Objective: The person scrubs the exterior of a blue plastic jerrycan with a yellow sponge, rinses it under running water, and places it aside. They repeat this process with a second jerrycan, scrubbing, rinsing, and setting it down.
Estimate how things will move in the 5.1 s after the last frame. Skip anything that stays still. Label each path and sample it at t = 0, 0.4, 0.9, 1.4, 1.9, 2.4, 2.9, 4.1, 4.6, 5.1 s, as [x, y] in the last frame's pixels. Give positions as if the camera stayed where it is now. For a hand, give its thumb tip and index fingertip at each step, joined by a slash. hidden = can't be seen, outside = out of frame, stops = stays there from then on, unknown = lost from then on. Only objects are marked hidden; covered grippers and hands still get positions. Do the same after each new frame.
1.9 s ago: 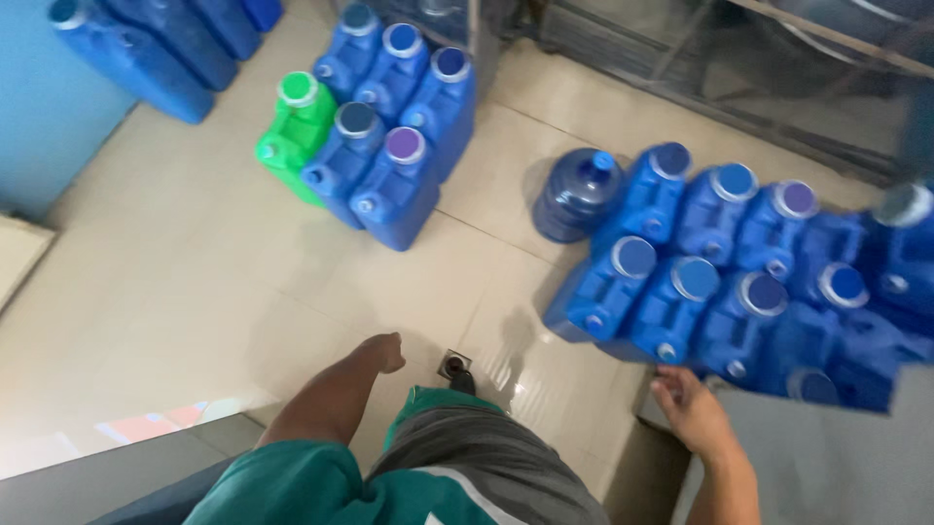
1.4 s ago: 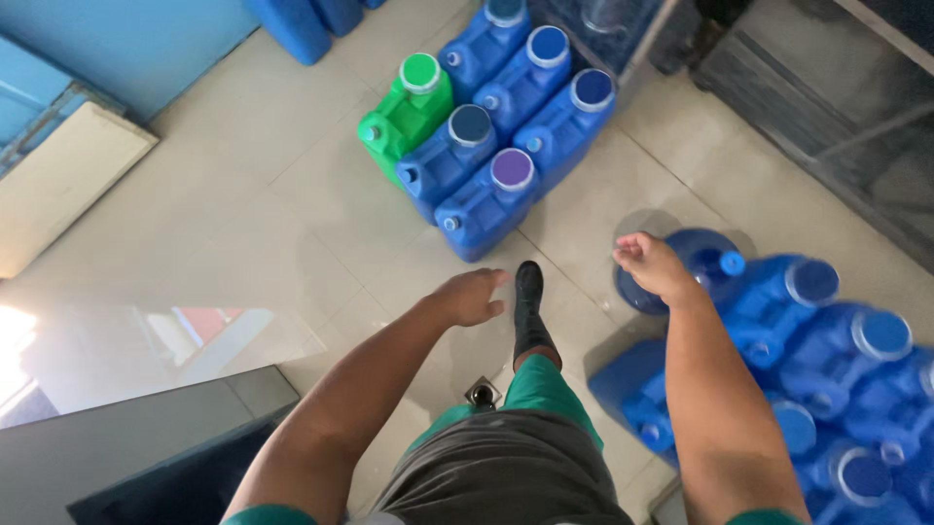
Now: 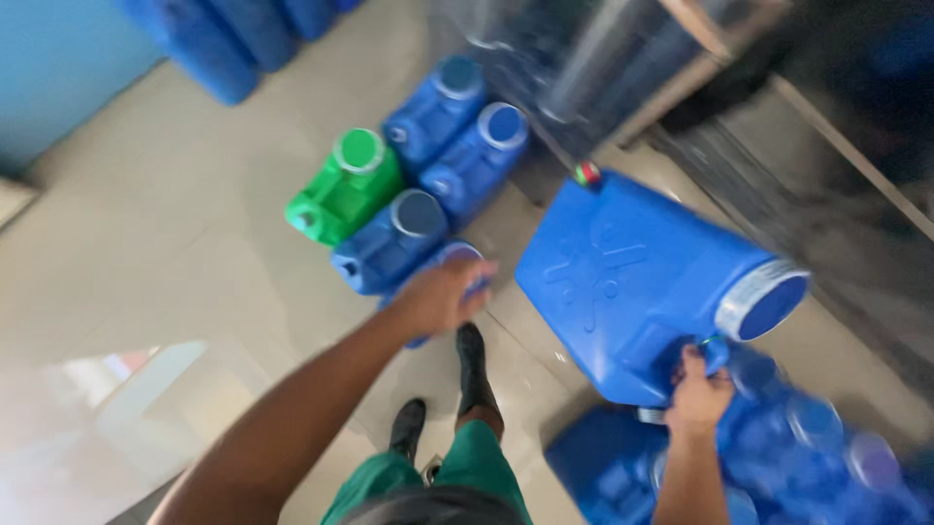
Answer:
blue plastic jerrycan with label and red tap: [642, 284] outside hidden hidden hidden hidden hidden hidden hidden hidden
large dark blue cap with white rim: [765, 302] outside hidden hidden outside outside outside hidden outside outside
small blue spout cap: [651, 416] outside outside hidden hidden hidden hidden hidden hidden hidden
left hand: [489, 296]/[494, 263] [805, 338]/[855, 295] outside outside outside outside outside outside outside outside
right hand: [687, 350]/[690, 356] outside outside outside outside outside outside outside outside outside

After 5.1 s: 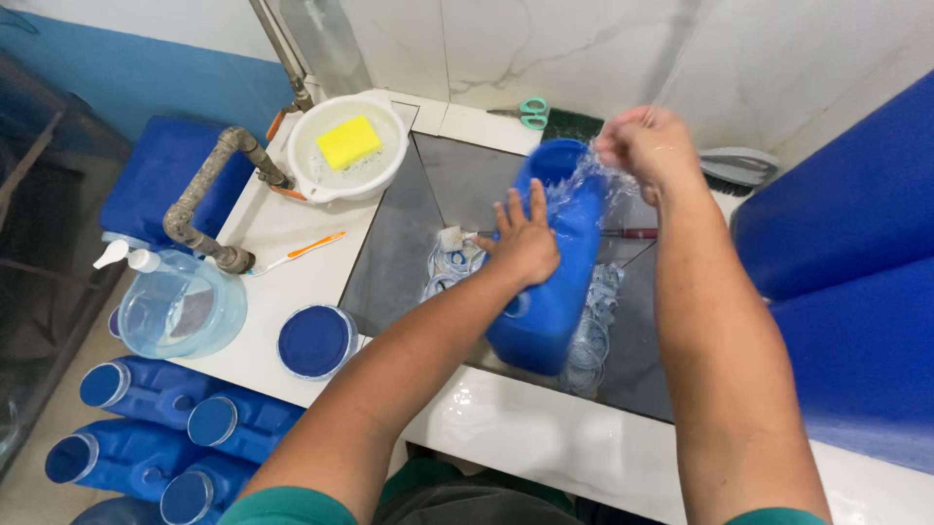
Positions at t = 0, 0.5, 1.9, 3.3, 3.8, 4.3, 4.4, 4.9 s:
blue plastic jerrycan with label and red tap: [549, 262] [536, 263] [532, 245] [528, 253] [525, 262] [515, 261] [512, 262] [528, 258]
small blue spout cap: [517, 305] [604, 214] hidden [589, 179] [603, 228] [581, 202] [584, 207] [596, 198]
left hand: [560, 231]/[540, 182] [573, 215]/[553, 206] [571, 217]/[553, 204] [563, 215]/[546, 205] [552, 245]/[545, 225] [540, 233]/[526, 218] [541, 235]/[529, 220] [555, 211]/[538, 200]
right hand: [611, 141]/[610, 130] [595, 199]/[616, 190] [602, 160]/[625, 182] [591, 181]/[604, 179] [625, 199]/[633, 201] [597, 206]/[593, 210] [599, 197]/[595, 203] [595, 186]/[595, 192]

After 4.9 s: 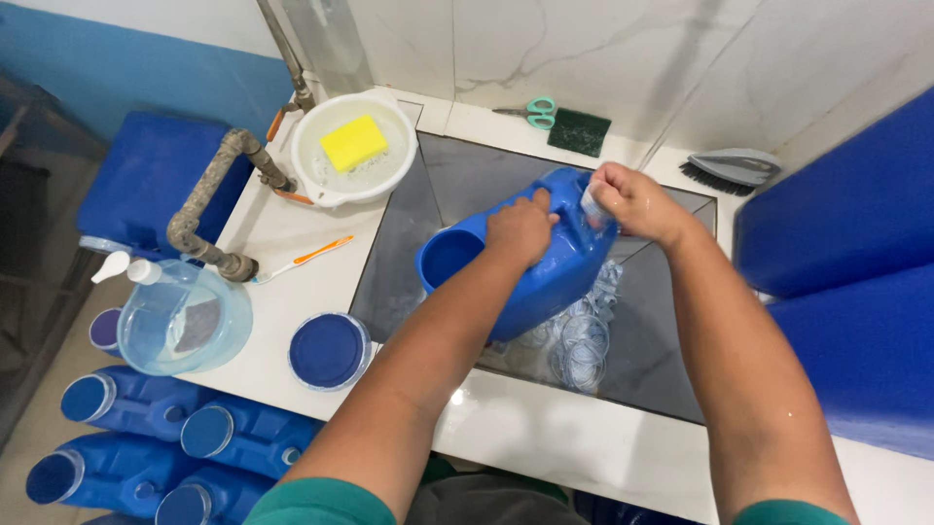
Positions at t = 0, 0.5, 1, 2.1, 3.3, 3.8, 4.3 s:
blue plastic jerrycan with label and red tap: [525, 262] [530, 259] [533, 259] [537, 264] [567, 291] [558, 292] [569, 297]
small blue spout cap: [594, 204] [597, 196] [599, 189] hidden [569, 194] [547, 192] hidden
left hand: [554, 216]/[537, 205] [569, 224]/[552, 208] [570, 229]/[561, 205] [577, 233]/[563, 202] [589, 170]/[560, 162] [558, 165]/[527, 165] [552, 185]/[525, 191]
right hand: [594, 193]/[593, 199] [588, 183]/[612, 184] [589, 184]/[607, 170] [596, 208]/[627, 215] [577, 252]/[597, 246] [560, 255]/[581, 250] [561, 255]/[579, 244]

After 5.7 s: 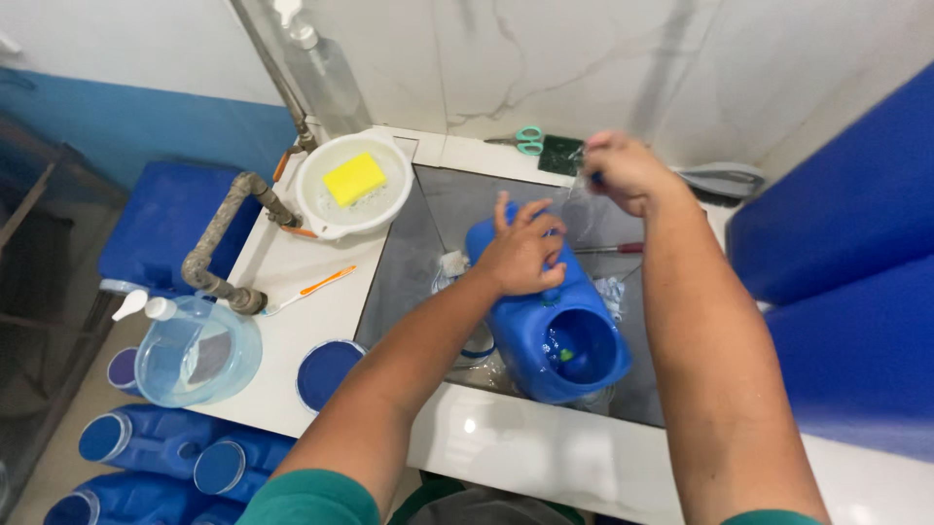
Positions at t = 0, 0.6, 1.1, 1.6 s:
blue plastic jerrycan with label and red tap: [546, 309] [519, 261] [511, 265] [511, 266]
left hand: [564, 270]/[548, 246] [506, 233]/[520, 205] [505, 236]/[520, 208] [504, 239]/[519, 213]
right hand: [589, 166]/[591, 147] [580, 206]/[575, 188] [568, 196]/[590, 203] [561, 197]/[585, 209]

